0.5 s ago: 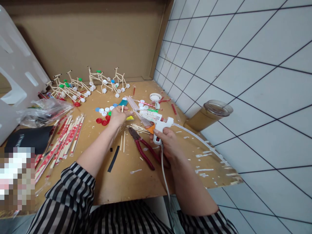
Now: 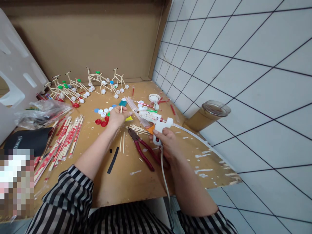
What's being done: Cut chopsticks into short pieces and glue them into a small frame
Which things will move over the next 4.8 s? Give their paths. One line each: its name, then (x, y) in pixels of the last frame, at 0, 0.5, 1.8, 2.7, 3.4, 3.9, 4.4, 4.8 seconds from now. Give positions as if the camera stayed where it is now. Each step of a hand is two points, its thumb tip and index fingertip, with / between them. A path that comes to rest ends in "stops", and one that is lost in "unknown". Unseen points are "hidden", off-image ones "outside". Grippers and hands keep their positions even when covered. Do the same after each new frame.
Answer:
short chopstick piece with black tip: (121, 110) (125, 112) (121, 111) (121, 113) (131, 116) (148, 115) (128, 124) (108, 133)
white hot glue gun: (158, 122) (157, 122) (156, 121) (157, 121) (173, 117) (190, 116) (178, 117) (144, 125)
thin wooden stick piece: (130, 112) (134, 113) (129, 111) (131, 114) (138, 121) (154, 120) hidden hidden
left hand: (135, 111)/(125, 109) (135, 114)/(128, 110) (131, 110)/(124, 107) (135, 111)/(126, 109) (136, 121)/(134, 120) (152, 120)/(152, 120) unknown
right hand: (151, 129)/(152, 130) (150, 129)/(149, 130) (154, 129)/(152, 127) (151, 131)/(149, 133) (165, 126)/(167, 135) (178, 124)/(173, 126) (168, 127)/(164, 131) (139, 135)/(141, 138)

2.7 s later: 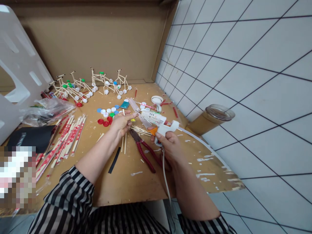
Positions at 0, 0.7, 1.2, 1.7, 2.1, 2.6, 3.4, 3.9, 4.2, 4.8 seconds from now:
short chopstick piece with black tip: (124, 114) (134, 117) (151, 117) (130, 125) (110, 133) (106, 133) (107, 136) stops
white hot glue gun: (160, 123) (177, 120) (193, 120) (182, 120) (148, 126) (144, 123) (138, 128) (138, 128) (136, 130) (136, 131)
thin wooden stick piece: (135, 115) (140, 122) (157, 122) hidden hidden hidden hidden hidden hidden hidden
left hand: (138, 112)/(129, 110) (139, 122)/(137, 121) (155, 122)/(155, 122) unknown
right hand: (154, 132)/(152, 134) (168, 128)/(170, 137) (181, 127)/(176, 128) (171, 129)/(167, 133) (142, 136)/(144, 139) (139, 132)/(135, 133) (133, 137)/(135, 142) (134, 138)/(133, 141) (133, 140)/(132, 141) (131, 140)/(131, 141)

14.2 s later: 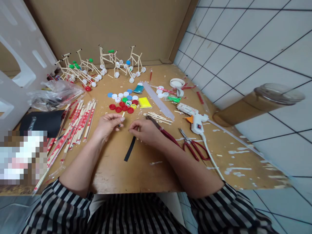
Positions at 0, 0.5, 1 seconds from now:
short chopstick piece with black tip: (122, 117) (128, 120) (130, 122)
small black square piece: (129, 131) (135, 122) (133, 123)
left hand: (128, 119)/(122, 118) (134, 121)/(129, 120) (137, 123)/(130, 121)
right hand: (131, 130)/(130, 132) (135, 120)/(137, 122) (133, 121)/(134, 124)

